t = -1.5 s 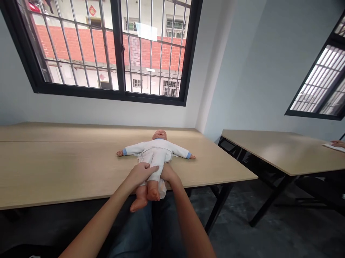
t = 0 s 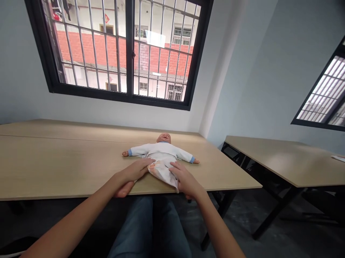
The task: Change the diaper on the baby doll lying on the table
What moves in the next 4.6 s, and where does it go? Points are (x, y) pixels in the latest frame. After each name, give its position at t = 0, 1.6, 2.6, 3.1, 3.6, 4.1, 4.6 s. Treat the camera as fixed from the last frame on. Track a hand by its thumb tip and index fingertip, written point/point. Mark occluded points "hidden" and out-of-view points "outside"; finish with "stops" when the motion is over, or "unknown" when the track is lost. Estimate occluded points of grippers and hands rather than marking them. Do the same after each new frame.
baby doll in white onesie: (162, 156) (162, 159) (158, 162) stops
white printed diaper: (164, 173) (164, 175) (158, 169) (159, 170) (156, 171) stops
left hand: (154, 166)/(160, 166) (153, 167)/(156, 172) (149, 162)/(145, 169) (152, 163)/(155, 162) (170, 170)/(174, 166) stops
right hand: (179, 180)/(168, 170) (174, 177)/(172, 179) (169, 160)/(169, 164) (171, 162)/(171, 164) (173, 160)/(171, 166) (176, 166)/(174, 163) unknown

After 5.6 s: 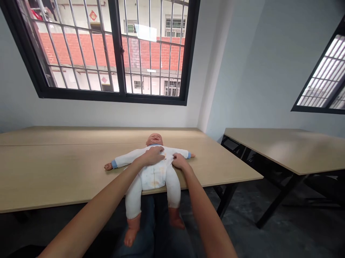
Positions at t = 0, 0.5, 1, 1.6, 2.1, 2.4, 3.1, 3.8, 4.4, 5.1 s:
left hand: (165, 156)/(164, 153) (172, 158)/(169, 156) (175, 156)/(172, 159) (173, 154)/(172, 156) (172, 155)/(171, 155) (172, 155)/(171, 156) (173, 156)/(172, 156) (176, 166)/(174, 168) stops

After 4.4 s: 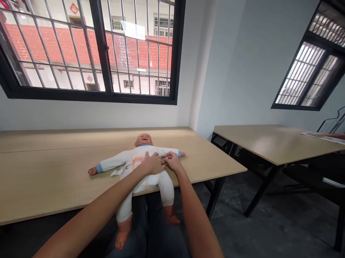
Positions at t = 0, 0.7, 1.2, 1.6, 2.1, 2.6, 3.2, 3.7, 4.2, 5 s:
left hand: (166, 165)/(164, 168) (166, 164)/(165, 167) (166, 165)/(165, 167) (166, 163)/(166, 163) (160, 157)/(159, 159) (144, 169)/(144, 162) (121, 168)/(118, 170) (123, 169)/(117, 171) (118, 168)/(112, 169) (127, 161)/(126, 160)
right hand: (166, 160)/(166, 157) (166, 161)/(163, 156) (165, 160)/(163, 156) (164, 158)/(163, 156) (164, 160)/(163, 157) (159, 152)/(157, 151) (127, 168)/(132, 160) (124, 168)/(129, 163) (132, 164)/(133, 160) (132, 160)/(138, 157)

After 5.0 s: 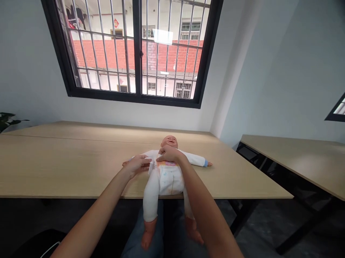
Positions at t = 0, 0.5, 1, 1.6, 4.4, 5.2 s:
left hand: (155, 162)/(152, 161) (157, 157)/(156, 153) (161, 161)/(157, 163) (156, 163)/(154, 161) (172, 173)/(173, 167) (164, 175)/(167, 164)
right hand: (158, 161)/(163, 159) (160, 159)/(157, 153) unknown

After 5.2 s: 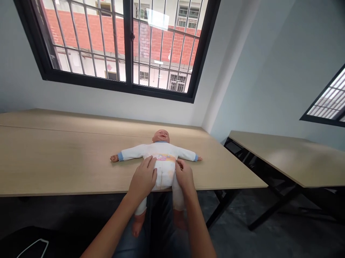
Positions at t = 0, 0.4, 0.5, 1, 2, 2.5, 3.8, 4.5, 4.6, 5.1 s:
left hand: (155, 169)/(158, 158) (158, 169)/(160, 160) (161, 168)/(161, 160) (176, 167)/(179, 162) (180, 165)/(175, 157) (178, 165)/(175, 158) (175, 165)/(174, 150) (162, 162)/(165, 151) (153, 163)/(155, 154) (144, 174)/(144, 164)
right hand: (177, 163)/(176, 160) (178, 160)/(177, 160) (176, 159)/(176, 160) (179, 160)/(178, 162) (186, 162)/(185, 164) unknown

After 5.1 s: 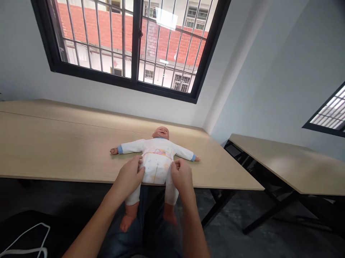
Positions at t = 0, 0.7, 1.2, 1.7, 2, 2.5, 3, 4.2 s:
left hand: (143, 167)/(144, 158) (153, 159)/(151, 153) (153, 158)/(154, 151) (145, 178)/(147, 157) (148, 174)/(150, 156) (148, 177)/(150, 157) (151, 172)/(152, 155) (154, 152)/(152, 155)
right hand: (174, 162)/(173, 165) (164, 158)/(164, 158) (163, 159)/(166, 156) (164, 174)/(168, 168) (161, 174)/(165, 167) (165, 174)/(169, 169) (167, 168)/(169, 167) (187, 159)/(186, 161)

